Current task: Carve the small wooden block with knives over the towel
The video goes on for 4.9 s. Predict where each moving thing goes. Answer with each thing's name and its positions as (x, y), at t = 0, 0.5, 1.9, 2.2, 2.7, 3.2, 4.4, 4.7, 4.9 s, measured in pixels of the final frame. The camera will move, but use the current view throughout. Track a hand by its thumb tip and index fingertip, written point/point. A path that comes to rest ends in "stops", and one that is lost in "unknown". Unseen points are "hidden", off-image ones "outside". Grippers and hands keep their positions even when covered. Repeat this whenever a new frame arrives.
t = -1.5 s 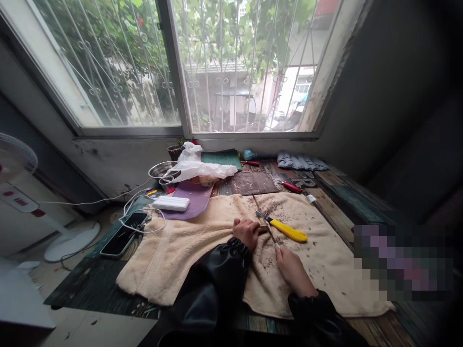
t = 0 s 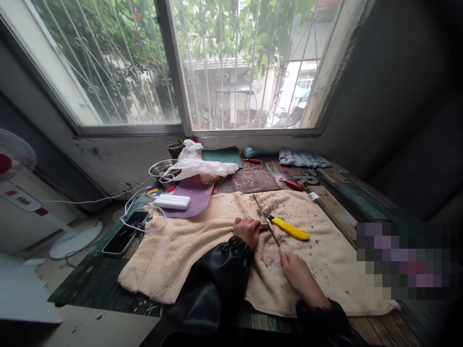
long thin metal file: (269, 226) (269, 225) (275, 239) (268, 221) (271, 233) (264, 214) (265, 216) (270, 229) (266, 217)
right hand: (281, 254)/(279, 264) (281, 254)/(279, 263) (287, 269)/(286, 282) (277, 247)/(276, 256) (282, 264)/(280, 274) (273, 238)/(271, 245) (273, 239)/(271, 246) (280, 255)/(278, 266) (274, 241)/(272, 249)

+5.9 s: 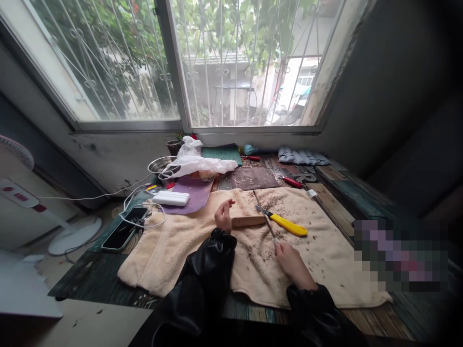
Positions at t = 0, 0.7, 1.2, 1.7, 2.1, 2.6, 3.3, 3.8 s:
small wooden block: (248, 222) (248, 222) (250, 221) (251, 222) (252, 223) (254, 223) (256, 224) (257, 225)
left hand: (228, 203)/(232, 200) (222, 205)/(230, 198) (262, 224)/(262, 214) (260, 223)/(259, 221) stops
right hand: (276, 243)/(274, 254) (275, 244)/(273, 254) (276, 245)/(273, 256) (276, 250)/(273, 259) (275, 249)/(273, 256) (274, 244)/(271, 252) (274, 252)/(271, 259) (272, 243)/(268, 253)

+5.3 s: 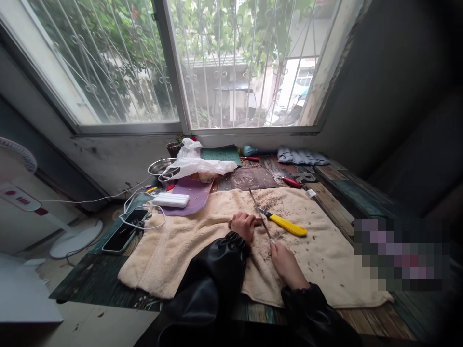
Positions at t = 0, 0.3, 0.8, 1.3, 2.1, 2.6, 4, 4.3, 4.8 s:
long thin metal file: (263, 219) (264, 215) (269, 223) (270, 224) (271, 229) (271, 227) (269, 223) (266, 216) (269, 222)
left hand: (256, 221)/(255, 221) (258, 219)/(259, 217) (262, 225)/(262, 224) stops
right hand: (271, 242)/(269, 250) (275, 243)/(273, 252) (279, 249)/(277, 258) (278, 249)/(275, 256) (281, 257)/(280, 268) (281, 254)/(279, 262) (278, 248)/(276, 257) (276, 242)/(274, 250) (279, 249)/(276, 256)

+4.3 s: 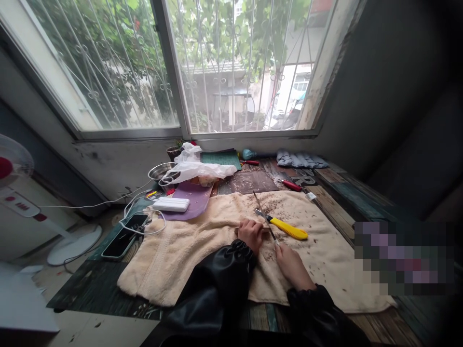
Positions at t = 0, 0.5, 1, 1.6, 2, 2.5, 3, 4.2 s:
long thin metal file: (266, 220) (269, 226) (269, 226) (266, 219) (269, 226) (273, 234) (266, 224) (270, 228)
right hand: (278, 247)/(275, 255) (281, 254)/(278, 262) (280, 254)/(276, 262) (276, 243)/(273, 251) (279, 248)/(276, 257) (285, 264)/(282, 274) (276, 252)/(274, 259) (279, 258)/(277, 266)

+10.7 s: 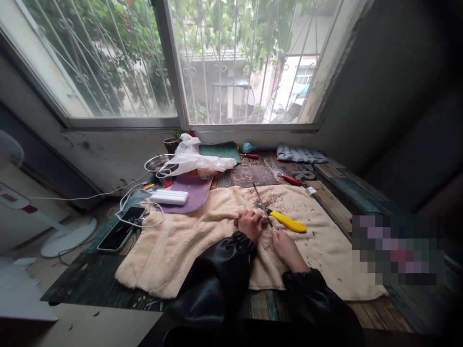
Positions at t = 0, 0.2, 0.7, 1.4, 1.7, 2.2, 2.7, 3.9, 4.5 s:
long thin metal file: (265, 210) (266, 207) (266, 211) (266, 212) (266, 210) (270, 219) stops
left hand: (264, 221)/(264, 221) (264, 222)/(264, 221) (264, 222)/(265, 222) (264, 223)/(265, 222) (265, 223)/(265, 222) (265, 222)/(265, 220) (265, 221)/(265, 216) (282, 248)/(282, 245) (284, 253)/(281, 246)
right hand: (273, 231)/(270, 238) (272, 230)/(269, 237) (274, 233)/(270, 239) (275, 238)/(271, 243) (275, 238)/(272, 243) (279, 249)/(276, 257) (277, 248)/(275, 252) (284, 245)/(274, 247) (286, 240)/(273, 245)

